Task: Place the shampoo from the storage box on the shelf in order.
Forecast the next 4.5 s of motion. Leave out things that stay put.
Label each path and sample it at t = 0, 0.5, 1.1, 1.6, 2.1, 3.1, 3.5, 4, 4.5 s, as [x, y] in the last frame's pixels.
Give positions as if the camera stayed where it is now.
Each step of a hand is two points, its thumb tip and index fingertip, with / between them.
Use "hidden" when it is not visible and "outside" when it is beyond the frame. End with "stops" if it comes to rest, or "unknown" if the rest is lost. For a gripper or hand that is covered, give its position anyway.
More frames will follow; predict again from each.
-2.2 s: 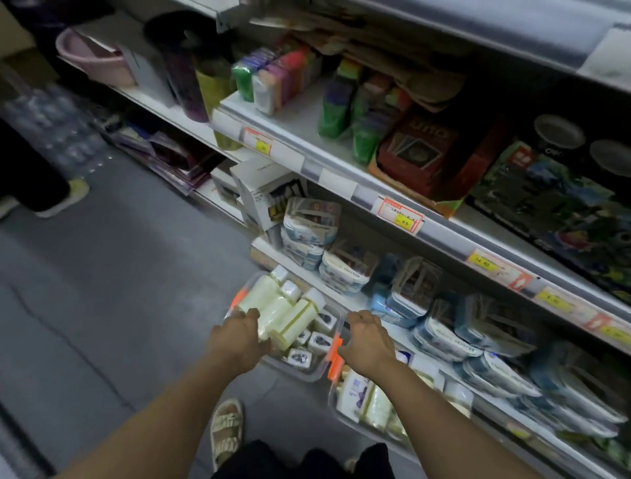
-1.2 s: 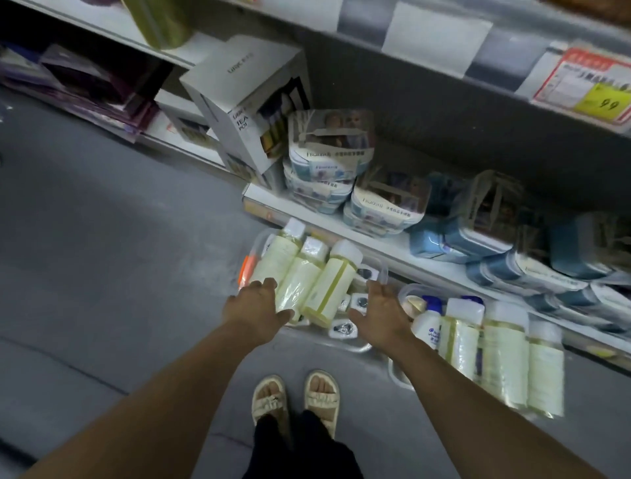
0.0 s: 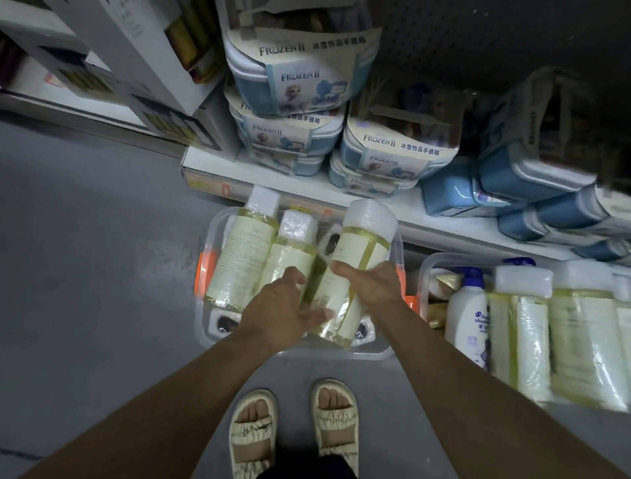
pale yellow shampoo bottle with white cap: [353, 272] [366, 242] [375, 248] [362, 255] [362, 269] [369, 279] [377, 285] [378, 292] [378, 296]
pale yellow shampoo bottle with white cap: [288, 262] [288, 262] [288, 262] [288, 262] [288, 262] [300, 263] [306, 272] [306, 279] [306, 279]
left hand: [334, 310]/[305, 278] [369, 315]/[334, 264] [381, 335]/[344, 264] [359, 333]/[335, 273] [347, 322]/[322, 277] [309, 311]/[275, 270] [309, 298]/[283, 271] [319, 305]/[284, 276] [335, 305]/[290, 288]
right hand: [323, 262]/[352, 266] [347, 237]/[368, 240] [357, 232]/[368, 231] [353, 234]/[349, 231] [351, 240]/[356, 239] [363, 259]/[381, 259] [367, 264]/[382, 264] [369, 276]/[383, 269] [370, 280]/[386, 275]

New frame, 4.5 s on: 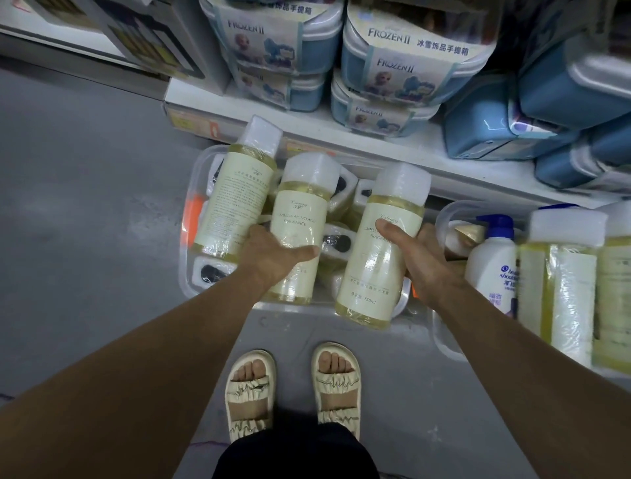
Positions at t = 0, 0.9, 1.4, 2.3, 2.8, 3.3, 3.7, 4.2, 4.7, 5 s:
pale yellow shampoo bottle with white cap: [383, 245] [392, 179] hidden hidden hidden hidden hidden hidden hidden hidden
pale yellow shampoo bottle with white cap: [300, 227] [240, 167] hidden hidden hidden hidden hidden hidden hidden hidden
left hand: [329, 250]/[282, 237] [277, 205]/[207, 173] unknown
right hand: [372, 223]/[393, 222] [370, 154]/[405, 141] unknown

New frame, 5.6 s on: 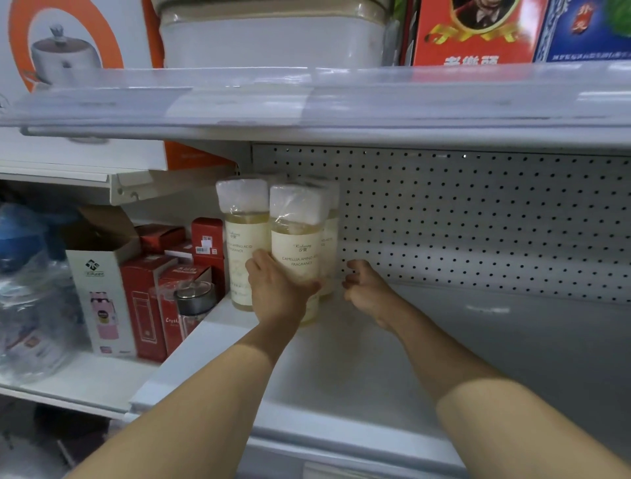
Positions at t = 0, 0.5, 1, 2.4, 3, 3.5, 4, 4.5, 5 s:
left hand: [321, 277]/[273, 256] [325, 272]/[274, 255] [293, 305]/[263, 279] [192, 386]/[166, 337] [245, 312]/[228, 282] [251, 308]/[235, 280] [238, 318]/[222, 288] [193, 389]/[171, 336] outside
right hand: [346, 298]/[347, 264] [356, 306]/[361, 270] [346, 328]/[351, 282] [284, 364]/[315, 305] [282, 283]/[321, 260] [277, 280]/[328, 262] [278, 294]/[325, 265] [247, 393]/[270, 317] outside

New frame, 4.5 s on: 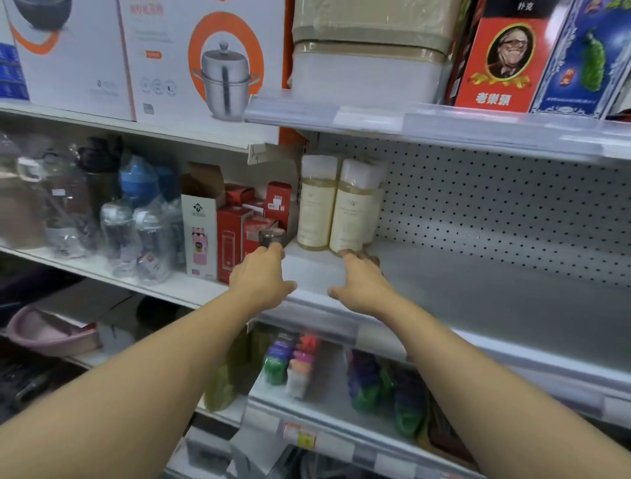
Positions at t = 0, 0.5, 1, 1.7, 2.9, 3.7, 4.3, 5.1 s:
left hand: [297, 280]/[281, 251] [256, 419]/[239, 382] outside outside outside outside outside outside
right hand: [328, 286]/[340, 248] [297, 434]/[306, 376] outside outside outside outside outside outside

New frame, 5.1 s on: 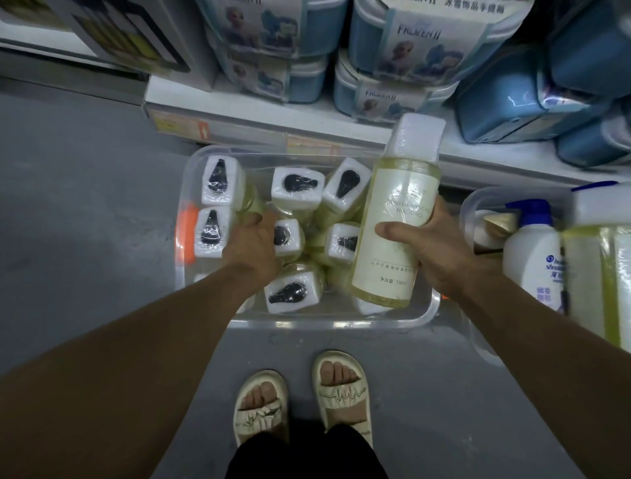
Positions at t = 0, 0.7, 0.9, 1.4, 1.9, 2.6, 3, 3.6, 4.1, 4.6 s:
pale yellow shampoo bottle with white cap: [398, 211] [409, 212] [423, 206] hidden hidden hidden hidden hidden hidden hidden
pale yellow shampoo bottle with white cap: [287, 240] [282, 232] [271, 223] [189, 68] hidden hidden hidden hidden hidden hidden
left hand: [280, 260]/[274, 212] [262, 236]/[263, 205] [257, 224]/[248, 196] [190, 58]/outside unknown
right hand: [373, 231]/[398, 196] [373, 227]/[403, 196] [378, 223]/[410, 190] [535, 58]/outside unknown

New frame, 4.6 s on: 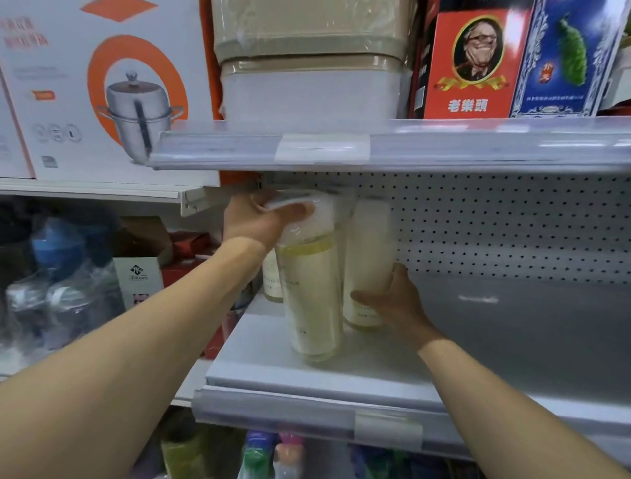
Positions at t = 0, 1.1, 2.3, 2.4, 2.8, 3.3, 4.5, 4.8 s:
pale yellow shampoo bottle with white cap: [368, 265] [378, 242] [397, 230] [397, 230] [397, 230] [397, 230] hidden hidden
pale yellow shampoo bottle with white cap: [310, 279] [344, 270] [366, 263] [368, 262] [367, 253] [370, 254] [370, 254] hidden
left hand: [312, 201]/[281, 181] [359, 208]/[334, 196] [355, 309]/[345, 272] [359, 303]/[343, 274] [362, 291]/[342, 275] [355, 310]/[336, 281] outside outside
right hand: [352, 295]/[380, 271] [375, 265]/[380, 241] [364, 312]/[381, 288] [368, 306]/[380, 285] [372, 293]/[379, 277] [382, 309]/[389, 274] outside outside

